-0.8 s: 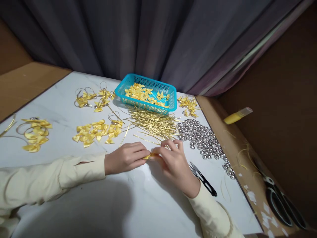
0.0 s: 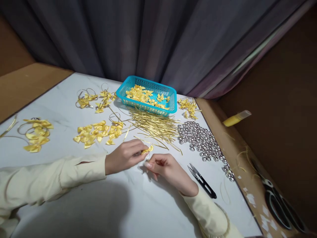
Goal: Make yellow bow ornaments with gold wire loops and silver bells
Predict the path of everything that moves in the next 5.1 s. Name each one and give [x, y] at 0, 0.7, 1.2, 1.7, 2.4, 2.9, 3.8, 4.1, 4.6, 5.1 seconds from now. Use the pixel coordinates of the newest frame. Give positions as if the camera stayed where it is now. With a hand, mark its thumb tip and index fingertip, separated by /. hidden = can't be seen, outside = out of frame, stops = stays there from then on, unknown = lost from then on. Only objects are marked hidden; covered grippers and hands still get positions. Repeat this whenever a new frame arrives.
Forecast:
yellow ribbon bow with silver bell: [148, 150] [145, 138] [150, 154] [152, 156] [150, 154] [153, 156] [153, 161] [154, 168] [152, 165] [152, 165]
left hand: [147, 152]/[148, 154] [147, 141]/[147, 139] [145, 154]/[157, 149] [148, 161]/[162, 153] [153, 149]/[150, 163] [151, 150]/[144, 165] [145, 162]/[150, 159] [142, 165]/[147, 162] [139, 175]/[143, 177] [143, 181]/[141, 179]
right hand: [144, 162]/[151, 174] [169, 148]/[171, 160] [156, 155]/[154, 154] [164, 159]/[155, 158] [157, 153]/[158, 160] [150, 158]/[152, 156] [156, 166]/[156, 159] [159, 169]/[152, 158] [160, 170]/[158, 174] [161, 168]/[157, 169]

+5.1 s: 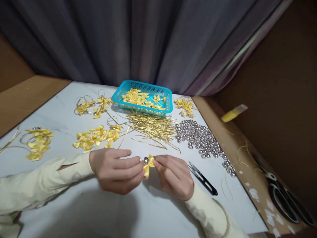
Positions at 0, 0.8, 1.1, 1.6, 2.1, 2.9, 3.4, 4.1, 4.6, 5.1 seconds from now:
yellow ribbon bow with silver bell: [148, 165] [148, 168] [148, 168] [146, 169] [147, 162] [150, 168] [148, 171] [145, 163] [147, 153] [149, 153]
left hand: [139, 181]/[138, 180] [150, 163]/[150, 167] [148, 163]/[150, 167] [150, 161]/[147, 168] [149, 154]/[144, 163] [150, 159]/[149, 167] [150, 161]/[149, 170] [151, 154]/[150, 163] [148, 144]/[156, 150] [146, 155]/[150, 156]
right hand: [156, 167]/[152, 169] [158, 165]/[154, 170] [158, 165]/[155, 169] [156, 168]/[150, 171] [157, 162]/[149, 157] [153, 169]/[155, 171] [151, 168]/[157, 173] [152, 161]/[149, 150] [156, 154]/[156, 160] [156, 150]/[159, 156]

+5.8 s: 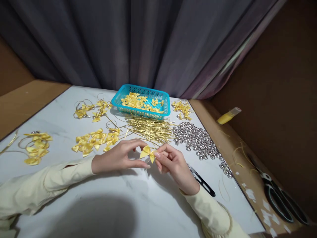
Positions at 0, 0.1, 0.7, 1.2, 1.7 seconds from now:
yellow ribbon bow with silver bell: [148, 153] [147, 156] [148, 170] [148, 168] [147, 161]
left hand: [148, 165]/[149, 150] [147, 162]/[149, 157] [143, 176]/[147, 163] [145, 174]/[151, 165] [145, 159]/[146, 166]
right hand: [155, 151]/[158, 157] [155, 154]/[158, 160] [161, 176]/[153, 171] [159, 170]/[151, 167] [156, 159]/[156, 166]

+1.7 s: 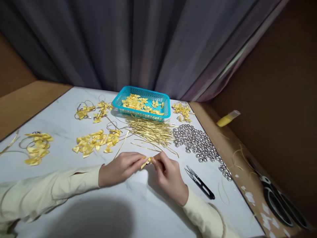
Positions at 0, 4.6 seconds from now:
left hand: [145, 160]/[145, 167] [160, 126]/[158, 130]

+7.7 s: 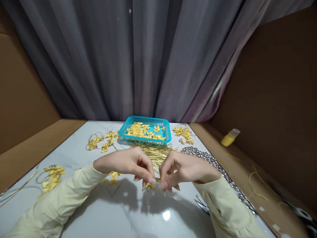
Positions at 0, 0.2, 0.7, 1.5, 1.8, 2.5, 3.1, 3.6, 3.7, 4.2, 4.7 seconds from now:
gold wire for hanging loop: [157, 180] [158, 182] [158, 182] [158, 181] [159, 179] [158, 179] [154, 150] [158, 152] [159, 161] [160, 203] [156, 194]
left hand: [155, 184]/[153, 187] [155, 185]/[156, 188] [155, 186]/[157, 190] [157, 183]/[157, 189] [157, 181]/[159, 187] [156, 181]/[158, 188] [152, 154]/[153, 159] [155, 151]/[156, 157] [150, 156]/[152, 160] [151, 183]/[146, 182] [153, 182]/[151, 185]
right hand: [163, 189]/[162, 193] [168, 187]/[162, 194] [167, 184]/[162, 192] [160, 195]/[158, 193] [158, 188]/[156, 190] [159, 189]/[160, 190] [162, 155]/[158, 158] [167, 152]/[162, 158] [171, 155]/[165, 161] [161, 191]/[159, 196] [159, 184]/[156, 191]

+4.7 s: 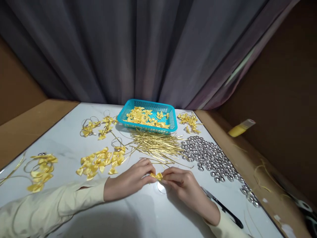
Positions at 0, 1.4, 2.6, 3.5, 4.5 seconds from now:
yellow ribbon bow with silver bell: [157, 177] [161, 179] [165, 185] [165, 182] [164, 180]
gold wire for hanging loop: [160, 189] [174, 209] [164, 198] [162, 194] [164, 192]
left hand: [157, 176]/[155, 179] [158, 177]/[161, 173] [163, 186]/[158, 193] [163, 186]/[158, 192] [165, 181]/[156, 190]
right hand: [164, 179]/[160, 186] [172, 192]/[169, 197] [170, 189]/[166, 194] [171, 186]/[166, 191] [169, 181]/[168, 189]

